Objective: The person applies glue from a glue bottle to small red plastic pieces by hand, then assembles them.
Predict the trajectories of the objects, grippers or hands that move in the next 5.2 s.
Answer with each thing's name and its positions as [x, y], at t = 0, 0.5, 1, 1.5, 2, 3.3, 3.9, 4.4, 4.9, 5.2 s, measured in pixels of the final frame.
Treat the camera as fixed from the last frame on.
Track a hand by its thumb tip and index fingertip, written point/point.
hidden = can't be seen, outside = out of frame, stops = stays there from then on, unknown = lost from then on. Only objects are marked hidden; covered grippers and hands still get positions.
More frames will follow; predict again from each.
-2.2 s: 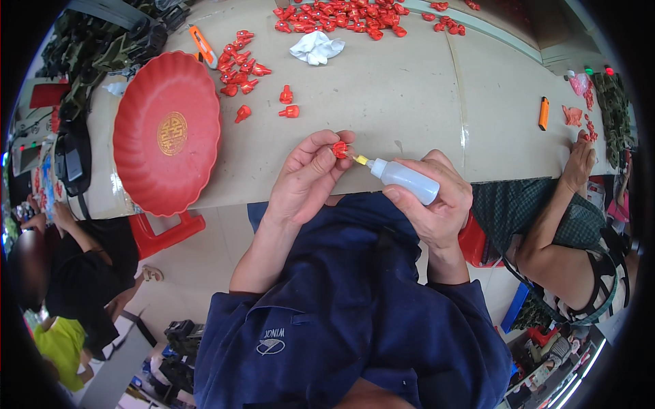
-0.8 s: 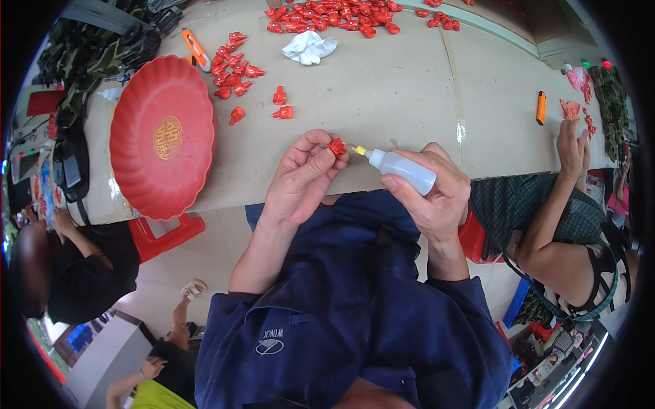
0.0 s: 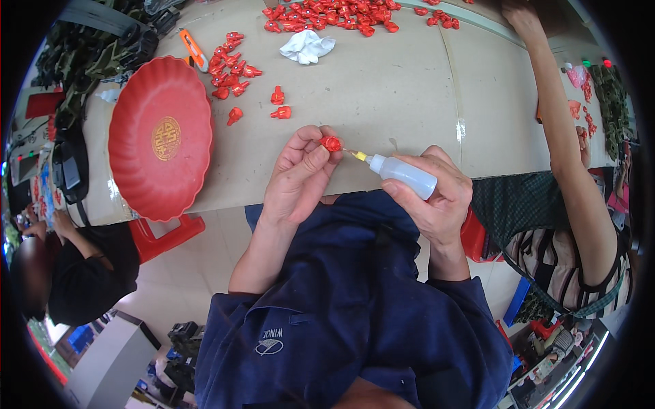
translucent glue bottle with yellow nozzle: [404, 175] [403, 175] [411, 121] [405, 154] [397, 105] [391, 98] stops
red plastic piece with stem: [332, 143] [333, 142] [328, 142] [326, 142] [324, 150] [335, 152] [366, 175] [364, 176] stops
left hand: [320, 151]/[319, 134] [322, 150]/[319, 133] [311, 149]/[323, 128] [308, 143]/[328, 131] [310, 153]/[327, 141] [322, 153]/[334, 142] [359, 181]/[361, 163] [357, 183]/[358, 165] unknown
right hand: [386, 185]/[398, 160] [383, 184]/[397, 160] [396, 135]/[402, 113] [390, 166]/[396, 142] [386, 116]/[393, 92] [432, 21]/[430, 11] [393, 176]/[386, 163] [380, 179]/[377, 161] [375, 184]/[374, 170] [375, 183]/[374, 169]

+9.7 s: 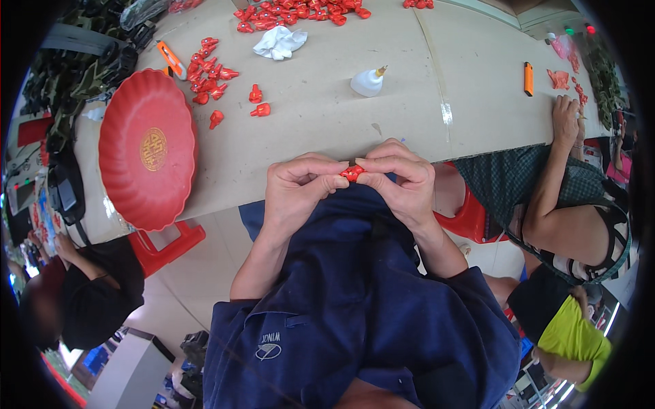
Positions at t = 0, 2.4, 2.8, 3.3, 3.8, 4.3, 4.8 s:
left hand: [341, 176]/[345, 166] [346, 171]/[348, 160] stops
right hand: [358, 177]/[360, 164] [362, 171]/[361, 159] [362, 171]/[361, 159] [370, 168]/[365, 155] stops

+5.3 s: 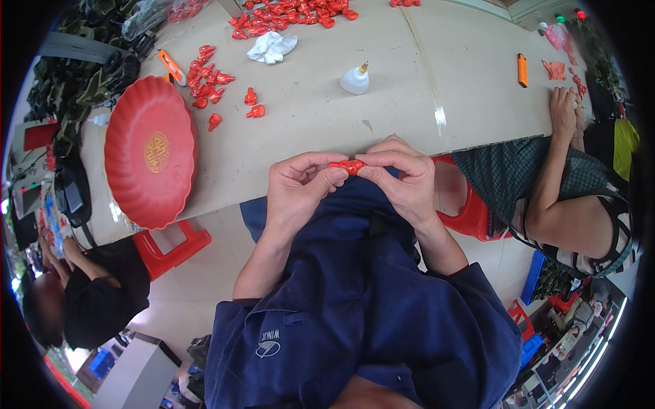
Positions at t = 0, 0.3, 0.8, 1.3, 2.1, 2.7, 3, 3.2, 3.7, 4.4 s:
red plastic piece with stem: [345, 167] [344, 169] [346, 165] [345, 164] [350, 159] [352, 164] [350, 162] [352, 163] [362, 154] outside
small rounded red plastic piece: [357, 167] [357, 169] [359, 164] [358, 163] [362, 160] [362, 166] [365, 162] [365, 162] [378, 153] outside
left hand: [341, 169]/[343, 156] [341, 170]/[344, 157] [338, 164]/[344, 154] [337, 164]/[343, 154] [338, 165]/[340, 152] [341, 171]/[346, 166] [341, 166]/[342, 150] [342, 166]/[343, 151] [344, 162]/[344, 144] [296, 142]/[300, 134]
right hand: [361, 172]/[360, 160] [359, 172]/[359, 162] [363, 168]/[360, 158] [362, 167]/[359, 156] [362, 171]/[361, 152] [360, 178]/[361, 163] [365, 167]/[363, 154] [365, 168]/[363, 156] [382, 153]/[381, 143] outside

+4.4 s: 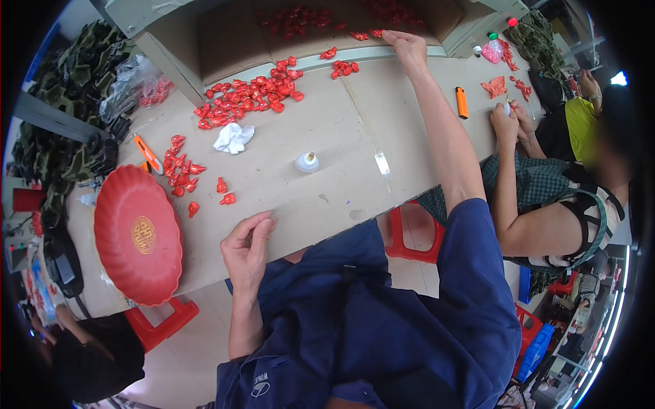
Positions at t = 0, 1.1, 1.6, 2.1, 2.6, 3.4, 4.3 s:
translucent glue bottle with yellow nozzle: [307, 163] [317, 167] [303, 196] [336, 217] [327, 227] [329, 228] [331, 220]
red plastic piece with stem: [221, 186] [241, 197] [290, 221] [267, 218] stops
left hand: [265, 221]/[267, 213] [246, 201]/[242, 192] [286, 223]/[289, 212] [262, 217]/[271, 208] [264, 218]/[273, 207] stops
right hand: [383, 33]/[386, 33] [315, 181]/[316, 159] [298, 208]/[301, 180] [327, 230]/[334, 199] [321, 237]/[323, 210] [322, 238]/[325, 213] [324, 231]/[327, 205]

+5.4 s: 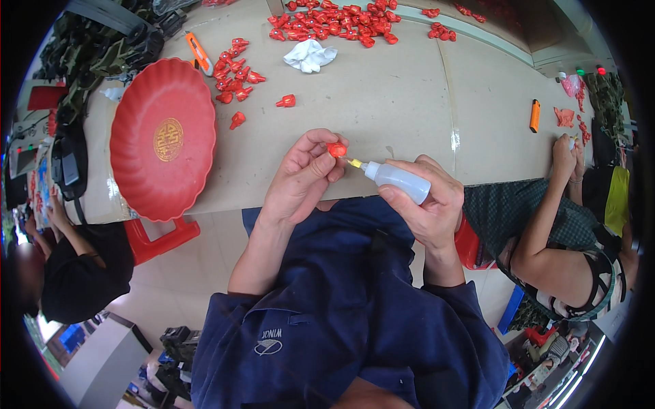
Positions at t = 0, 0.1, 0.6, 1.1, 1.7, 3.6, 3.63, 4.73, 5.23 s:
translucent glue bottle with yellow nozzle: [398, 181] [399, 179] [405, 176] [404, 108] [394, 105] stops
red plastic piece with stem: [337, 149] [338, 150] [341, 150] [340, 155] [335, 156] [369, 191] [369, 191] [373, 172] [372, 173]
small rounded red plastic piece: hidden hidden hidden hidden [452, 37] [382, 189] [382, 189] [382, 172] [381, 172]
left hand: [330, 154]/[334, 139] [330, 154]/[336, 140] [331, 150]/[342, 144] [330, 155]/[339, 150] [327, 156]/[334, 151] [366, 195]/[371, 181] [367, 196]/[372, 181] [368, 174]/[372, 166] [366, 171]/[371, 162]
right hand: [380, 190]/[392, 165] [381, 188]/[393, 163] [390, 184]/[402, 157] [391, 118]/[401, 99] [454, 39]/[457, 30] [380, 200]/[389, 184] [380, 201]/[389, 184] [383, 175]/[387, 166] [383, 175]/[385, 166]

